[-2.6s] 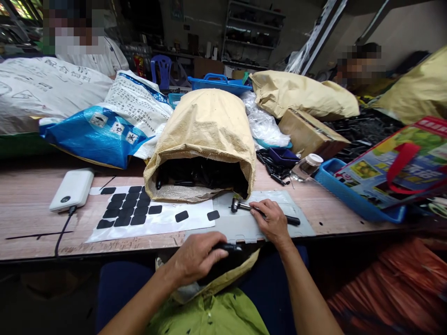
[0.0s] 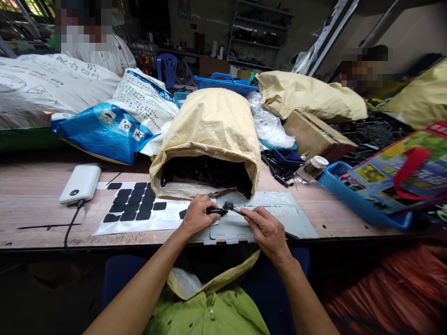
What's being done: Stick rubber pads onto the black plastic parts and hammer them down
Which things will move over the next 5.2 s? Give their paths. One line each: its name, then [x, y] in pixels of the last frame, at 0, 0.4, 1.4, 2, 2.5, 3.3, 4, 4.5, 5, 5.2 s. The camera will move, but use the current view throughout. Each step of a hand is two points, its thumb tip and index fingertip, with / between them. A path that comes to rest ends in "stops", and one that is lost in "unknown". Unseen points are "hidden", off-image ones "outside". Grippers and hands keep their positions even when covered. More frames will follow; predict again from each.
small hammer with black handle: [256, 222] [268, 216] [267, 213] [267, 214] [266, 213] [270, 214] [251, 223] [265, 217] stops
black plastic part: hidden hidden hidden hidden [188, 188] [218, 212] [217, 212] [219, 212] [229, 252] [206, 258]
left hand: [218, 214]/[220, 210] [218, 215]/[219, 210] [215, 267]/[210, 266] [183, 180]/[181, 174] [190, 193]/[192, 172] [218, 215]/[218, 211] [218, 215]/[218, 210] [217, 214]/[217, 211] [223, 248]/[225, 250] [207, 260]/[205, 266]
right hand: [250, 215]/[242, 208] [256, 209]/[250, 204] [256, 210]/[252, 204] [255, 210]/[251, 205] [255, 210]/[251, 205] [259, 208]/[255, 202] [244, 217]/[236, 209] [255, 210]/[249, 204] stops

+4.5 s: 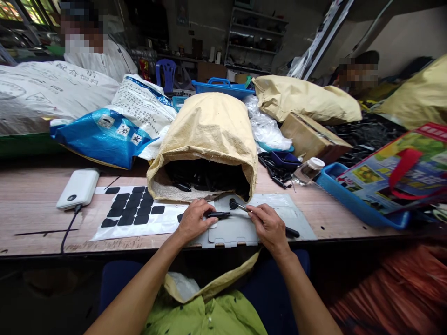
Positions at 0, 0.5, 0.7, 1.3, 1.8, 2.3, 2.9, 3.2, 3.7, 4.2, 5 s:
small hammer with black handle: [263, 219] [265, 218] [265, 218] [265, 218] [265, 218] [266, 221] [251, 226] [258, 225] [265, 221] stops
black plastic part: [217, 215] [227, 255] [205, 262] hidden hidden hidden hidden hidden hidden hidden hidden
black plastic part: [183, 187] [183, 187] [183, 187] [183, 187] [212, 209] [214, 215] [214, 213] [215, 213] [214, 217] [218, 261] hidden
left hand: [216, 217]/[215, 214] [221, 251]/[223, 253] [205, 264]/[204, 270] [181, 189]/[185, 185] [211, 210]/[211, 207] [217, 218]/[216, 212] [218, 218]/[217, 213] [217, 218]/[217, 212] [218, 222]/[218, 218] [220, 263]/[220, 262] [184, 184]/[186, 180]
right hand: [253, 213]/[247, 207] [253, 212]/[249, 207] [252, 212]/[249, 207] [252, 212]/[249, 207] [252, 212]/[249, 207] [252, 211]/[249, 206] [242, 219]/[236, 212] [248, 217]/[242, 211] [251, 212]/[249, 209] stops

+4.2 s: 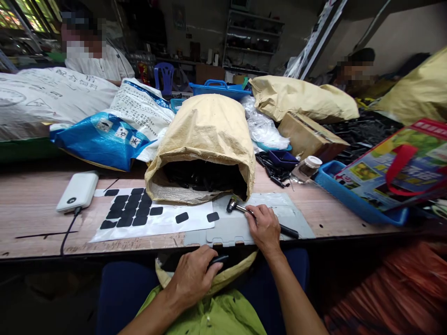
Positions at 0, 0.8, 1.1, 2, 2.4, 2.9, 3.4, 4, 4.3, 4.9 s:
small hammer with black handle: [262, 220] [262, 220] [262, 219] [261, 220] [251, 223] [249, 226] [262, 221] stops
black plastic part: hidden hidden [179, 187] [211, 215] [213, 214] [213, 214] [212, 215] [211, 259] hidden hidden
left hand: [218, 262]/[218, 262] [182, 185]/[184, 182] [181, 189]/[181, 184] [216, 220]/[214, 214] [217, 218]/[217, 212] [215, 218]/[217, 211] [215, 218]/[216, 211] [212, 259]/[213, 261] [199, 279]/[199, 275] [177, 183]/[172, 177]
right hand: [249, 212]/[247, 208] [248, 212]/[247, 208] [248, 212]/[247, 209] [249, 212]/[247, 208] [243, 214]/[238, 209] [238, 221]/[234, 213] [249, 212]/[246, 208] stops

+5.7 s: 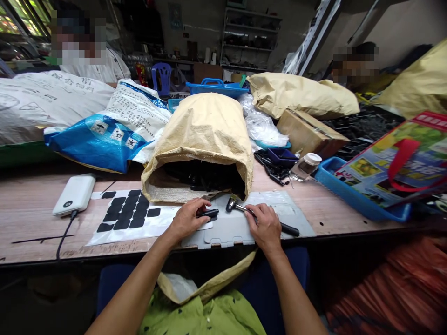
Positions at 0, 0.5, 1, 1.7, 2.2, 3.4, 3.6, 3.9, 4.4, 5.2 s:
small hammer with black handle: [262, 219] [262, 218] [246, 222] [253, 223] [259, 217] [260, 219] [261, 218] [260, 218] [261, 220] [249, 231]
black plastic part: hidden hidden hidden hidden hidden hidden [187, 187] [198, 199] [212, 215] [211, 215]
left hand: [207, 216]/[210, 205] [210, 217]/[210, 212] [212, 217]/[214, 211] [211, 217]/[213, 212] [211, 221]/[213, 216] [193, 197]/[191, 199] [189, 189]/[184, 190] [197, 202]/[195, 200] [210, 218]/[210, 213] [211, 218]/[209, 214]
right hand: [248, 211]/[247, 207] [249, 210]/[247, 206] [234, 216]/[230, 209] [243, 214]/[239, 209] [246, 210]/[245, 207] [246, 210]/[245, 206] [246, 210]/[245, 206] [246, 211]/[245, 206] [249, 210]/[247, 205] [237, 220]/[233, 214]

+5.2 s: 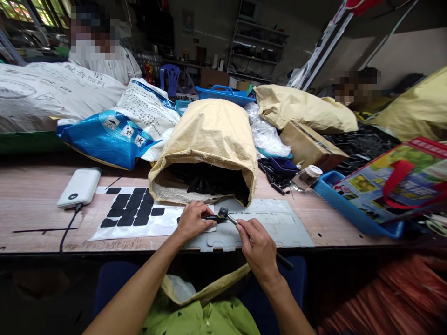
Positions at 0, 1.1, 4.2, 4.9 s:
small hammer with black handle: [253, 237] [264, 223] [267, 222] [267, 222]
clear glass jar: [306, 179] [306, 179] [289, 212] hidden
white jar lid: [315, 170] [315, 170] [301, 202] [273, 315]
left hand: [214, 221]/[213, 217] [201, 277]/[202, 273] [192, 219]/[189, 217] outside
right hand: [242, 225]/[237, 219] [250, 214]/[249, 210] [280, 217]/[294, 200] outside/[218, 288]

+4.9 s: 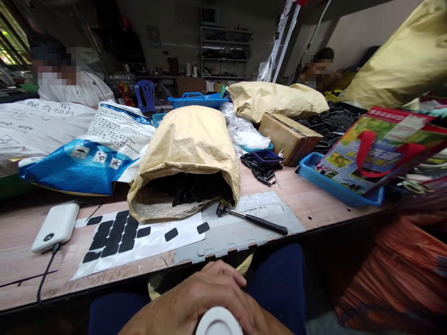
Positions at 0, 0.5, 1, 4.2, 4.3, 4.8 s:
clear glass jar: hidden hidden outside [203, 320] [201, 318] [206, 329]
white jar lid: hidden hidden outside hidden [135, 235] [151, 223]
left hand: outside outside [226, 322]/[233, 319] outside/[178, 253] [147, 246]/[145, 210] [161, 221]/[149, 217]
right hand: outside/[204, 300] outside/[194, 314] outside/[201, 298] outside/[191, 285] outside/[193, 283] outside/[196, 266]

